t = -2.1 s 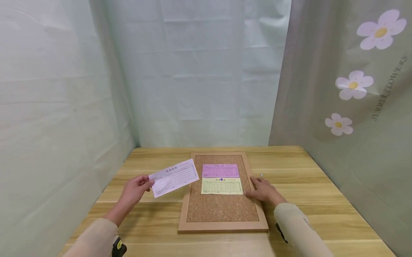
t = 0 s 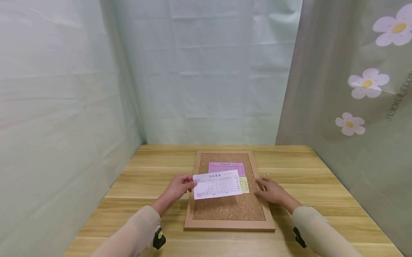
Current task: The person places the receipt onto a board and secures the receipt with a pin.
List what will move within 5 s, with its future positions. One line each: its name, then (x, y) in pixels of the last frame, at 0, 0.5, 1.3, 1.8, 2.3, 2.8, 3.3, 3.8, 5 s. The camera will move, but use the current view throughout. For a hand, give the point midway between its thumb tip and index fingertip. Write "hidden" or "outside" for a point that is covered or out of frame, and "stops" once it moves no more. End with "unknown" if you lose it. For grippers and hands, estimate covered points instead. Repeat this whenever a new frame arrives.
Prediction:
white paper receipt: (217, 184) (222, 192) (228, 200) (229, 202) (229, 205) stops
left hand: (189, 184) (194, 189) (202, 196) (203, 198) (200, 194) (201, 195) (202, 198) (204, 203) (203, 206)
right hand: (249, 186) (249, 183) (241, 191) (239, 201) stops

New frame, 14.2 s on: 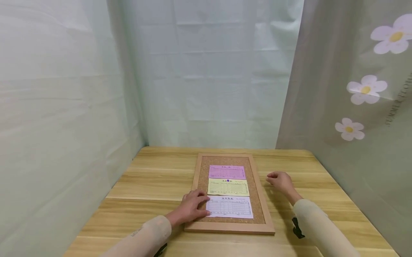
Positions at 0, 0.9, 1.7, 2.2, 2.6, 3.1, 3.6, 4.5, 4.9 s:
small pale push pin: (267, 177) (257, 179) (248, 183) (245, 185) (242, 188) (238, 189) (235, 191) (229, 195) (228, 196)
right hand: (261, 179) (251, 181) (242, 185) (239, 188) (235, 190) (232, 192) (229, 194) (222, 197) (221, 198)

